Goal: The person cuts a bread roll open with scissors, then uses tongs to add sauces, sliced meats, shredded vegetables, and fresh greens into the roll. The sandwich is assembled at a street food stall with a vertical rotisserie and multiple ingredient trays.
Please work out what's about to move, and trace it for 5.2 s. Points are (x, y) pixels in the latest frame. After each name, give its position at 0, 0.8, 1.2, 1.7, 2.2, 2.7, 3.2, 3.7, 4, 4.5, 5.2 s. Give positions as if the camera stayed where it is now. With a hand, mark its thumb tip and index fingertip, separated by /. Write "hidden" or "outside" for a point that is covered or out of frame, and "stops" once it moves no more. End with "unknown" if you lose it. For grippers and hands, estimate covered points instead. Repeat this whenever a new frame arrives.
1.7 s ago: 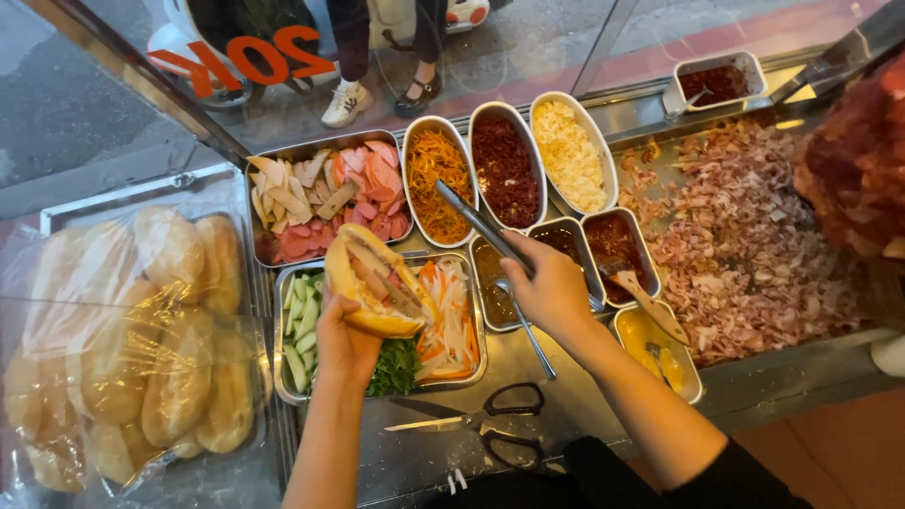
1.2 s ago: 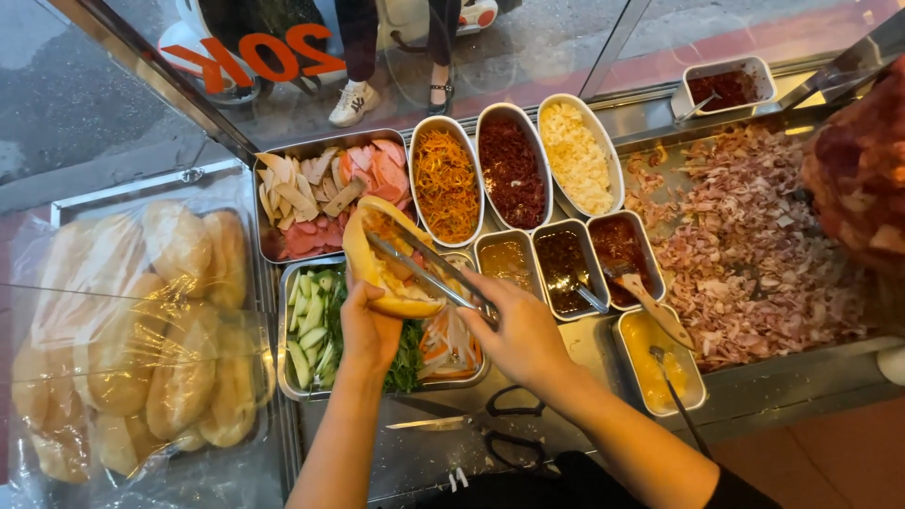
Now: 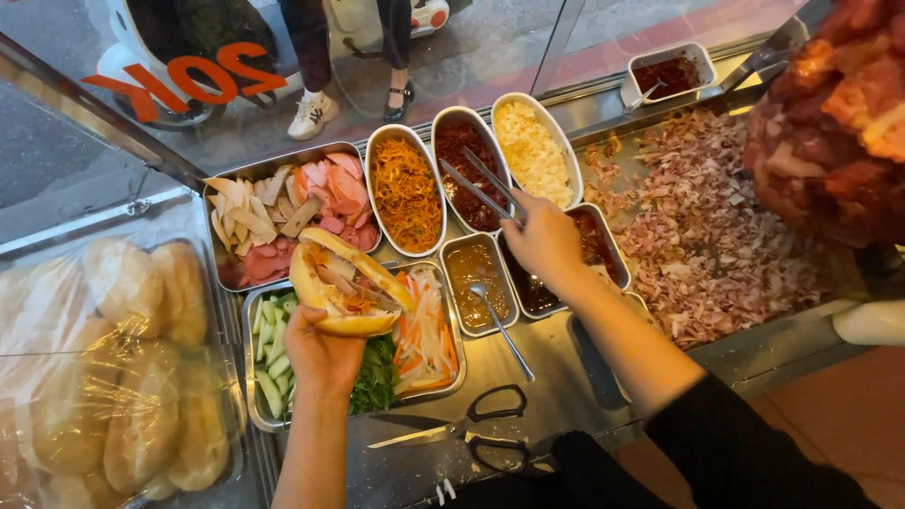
filled bread roll: (348, 284) (378, 281) (392, 282) (393, 278) (390, 271) (381, 270) (384, 265) (377, 269) (380, 265) (367, 271) (358, 286)
metal tongs with black grips: (484, 188) (503, 215) (489, 206) (508, 209) (447, 287) (483, 257) (461, 276) (443, 295) (436, 308) (440, 340) (552, 198)
portion of dark red shredded meat: hidden hidden hidden (470, 174) (383, 262) (377, 272) (383, 266) (380, 268) (381, 274) (367, 274) (354, 285)
left hand: (324, 314)/(327, 271) (355, 309)/(362, 268) (368, 309)/(370, 266) (373, 306)/(371, 259) (377, 297)/(357, 250) (364, 299)/(347, 253) (369, 297)/(349, 251) (369, 290)/(339, 256) (369, 293)/(334, 256) (350, 301)/(313, 259) (336, 314)/(327, 260)
right hand: (501, 227)/(505, 195) (514, 251)/(515, 225) (504, 240)/(505, 214) (522, 250)/(522, 223) (484, 330)/(473, 288) (513, 308)/(505, 270) (488, 318)/(480, 285) (485, 325)/(469, 307) (477, 346)/(461, 321) (498, 378)/(476, 349) (573, 234)/(573, 207)

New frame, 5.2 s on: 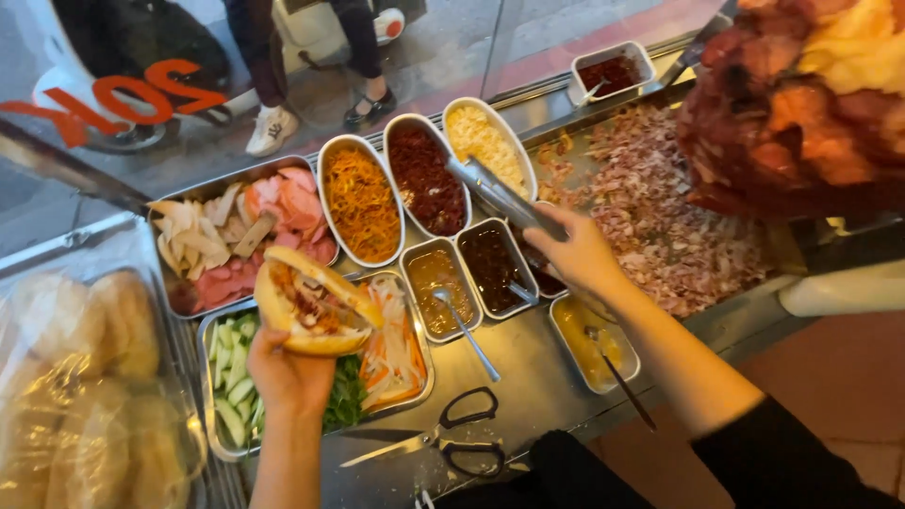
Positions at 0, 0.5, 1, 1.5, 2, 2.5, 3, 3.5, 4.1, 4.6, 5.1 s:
filled bread roll: (315, 303) (312, 312) (340, 308) (364, 297) (359, 365) (383, 501) outside outside outside (364, 503) (357, 499)
metal tongs with black grips: (506, 199) (514, 177) (523, 190) (460, 316) (476, 407) outside outside (439, 430) (434, 422) outside outside
portion of dark red shredded meat: (311, 303) (309, 312) (333, 310) (361, 298) hidden hidden hidden hidden hidden hidden hidden
portion of pale yellow shreds: hidden hidden (478, 159) (362, 278) (347, 348) (382, 495) outside outside outside (371, 499) hidden
portion of pickled radish and carrot: hidden hidden hidden hidden hidden hidden hidden hidden (367, 449) outside outside
left hand: (292, 333)/(283, 279) (288, 342)/(280, 293) (314, 332)/(308, 281) (353, 330)/(319, 283) (363, 415)/(310, 362) outside outside outside outside outside/(313, 504) outside/(317, 507)
right hand: (528, 234)/(528, 207) (535, 207)/(529, 182) (544, 215)/(540, 191) (500, 345)/(490, 309) (522, 439)/(503, 399) outside/(570, 499) outside (489, 445)/(464, 414) (478, 435)/(451, 406) outside/(485, 494) outside

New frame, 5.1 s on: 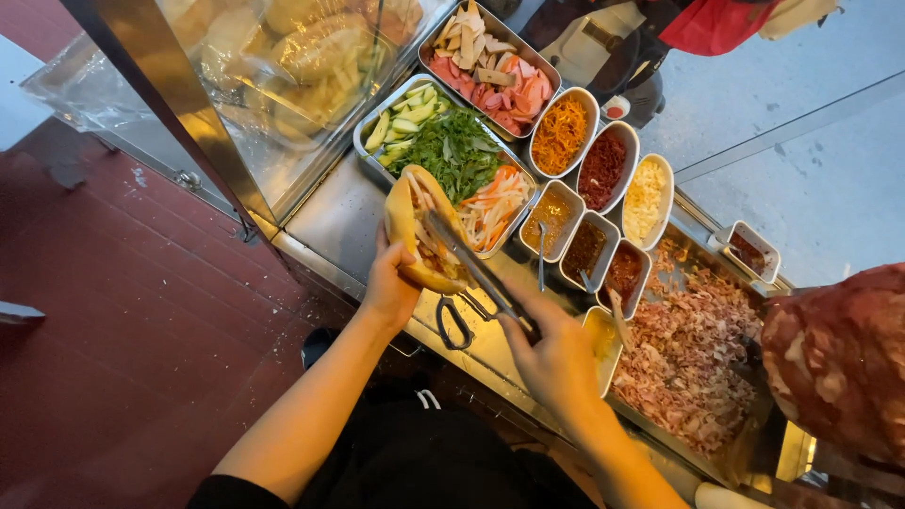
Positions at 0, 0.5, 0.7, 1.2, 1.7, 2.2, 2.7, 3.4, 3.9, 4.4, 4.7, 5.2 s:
filled bread roll: (426, 230) (397, 222) (386, 226) (388, 236) (389, 230) (373, 232) (359, 245) (362, 247) (332, 279) (340, 270) (341, 265) (335, 236)
metal tongs with black grips: (481, 276) (482, 305) (511, 280) (516, 256) (497, 284) (510, 273) (489, 270) (441, 301) (415, 157) (400, 154) (419, 161) (394, 256)
portion of pickled radish and carrot: (428, 216) (397, 215) (386, 220) (388, 231) (391, 225) (374, 226) (359, 240) (363, 238) (331, 274) (340, 264) (342, 259) hidden
cucumber slice: hidden hidden hidden hidden hidden hidden hidden hidden hidden hidden (385, 124) (315, 226)
left hand: (418, 259)/(392, 212) (381, 250)/(374, 197) (368, 253)/(360, 205) (371, 259)/(358, 217) (374, 252)/(361, 211) (353, 256)/(350, 217) (344, 266)/(326, 224) (348, 278)/(338, 221) (311, 312)/(296, 254) (319, 300)/(307, 243) (322, 291)/(304, 237) (323, 268)/(287, 211)
right hand: (501, 318)/(507, 282) (506, 346)/(505, 309) (527, 328)/(529, 290) (534, 288)/(533, 262) (525, 332)/(520, 292) (529, 311)/(528, 277) (514, 297)/(506, 271) (476, 333)/(466, 296) (429, 180)/(439, 166) (415, 179)/(426, 168) (433, 193)/(441, 176) (431, 288)/(419, 256)

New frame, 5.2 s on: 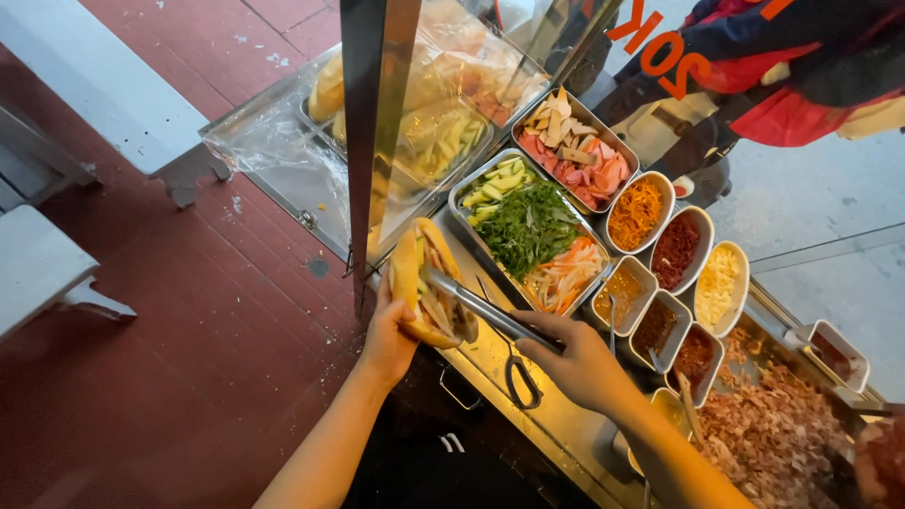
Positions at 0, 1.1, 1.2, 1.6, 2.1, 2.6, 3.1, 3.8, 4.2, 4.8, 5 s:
filled bread roll: (430, 284) (429, 283) (428, 276) (430, 275) (429, 283) (425, 304) (444, 307) (435, 310) (437, 308) stops
metal tongs with black grips: (491, 311) (531, 273) (511, 315) (507, 320) (512, 330) (544, 292) (572, 272) (553, 266) (554, 279) (567, 263) (559, 261)
cucumber slice: (426, 276) (420, 278) (417, 265) (422, 259) (415, 263) (408, 284) (429, 286) (417, 290) (420, 288) (429, 287) (427, 288)
cucumber slice: hidden (460, 219) (439, 264) (443, 284) (433, 295) (427, 314) (446, 317) (436, 320) (440, 318) stops
left hand: (418, 312)/(390, 257) (415, 312)/(398, 256) (418, 307)/(400, 251) (418, 308)/(402, 249) (413, 309)/(409, 262) (410, 316)/(403, 282) (429, 321)/(415, 284) stops
right hand: (524, 346)/(512, 315) (564, 313)/(551, 277) (550, 359)/(540, 318) (537, 373)/(540, 328) (535, 370)/(534, 328) (557, 327)/(566, 297) (572, 309)/(582, 282) (559, 302)/(569, 277) (558, 316)/(568, 292) (563, 296)/(579, 276) (556, 293)/(569, 274)

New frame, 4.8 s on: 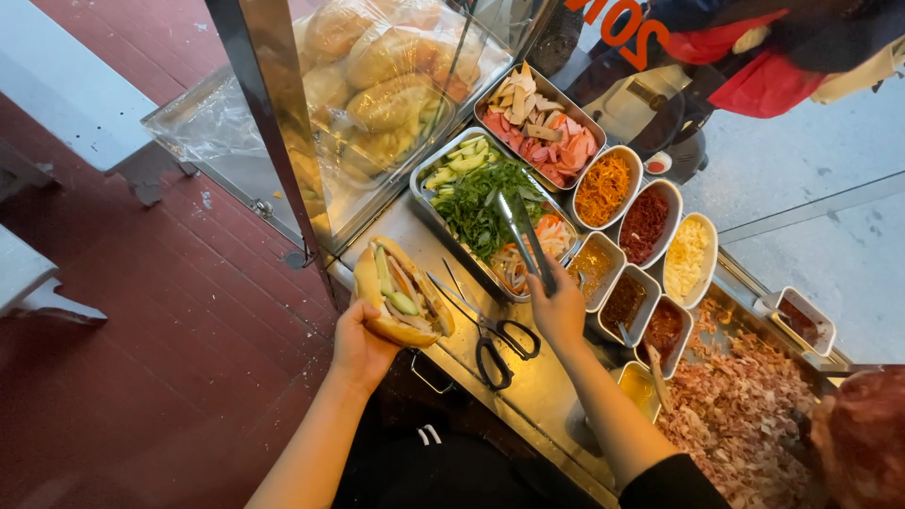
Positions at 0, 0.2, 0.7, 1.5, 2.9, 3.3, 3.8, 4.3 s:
filled bread roll: (402, 293) (399, 293) (414, 290) (429, 258) (400, 261) (415, 270) (399, 256) (389, 255)
metal tongs with black grips: (527, 242) (520, 240) (543, 233) (489, 305) (491, 348) (465, 301) (445, 298) (465, 319)
bunch of green herbs: hidden hidden (518, 185) (436, 261) (403, 249) (423, 264) (402, 255) (403, 248)
left hand: (383, 310)/(371, 270) (379, 309)/(368, 270) (391, 302)/(398, 273) (415, 286)/(401, 227) (389, 303)/(361, 234) (404, 315)/(381, 236) (360, 261)/(392, 231) (341, 248)/(385, 225)
right hand: (525, 276)/(541, 255) (518, 273)/(531, 253) (543, 269)/(553, 245) (510, 356)/(517, 316) (513, 401)/(520, 355) (479, 356)/(488, 318) (461, 353)/(471, 308) (464, 385)/(490, 342)

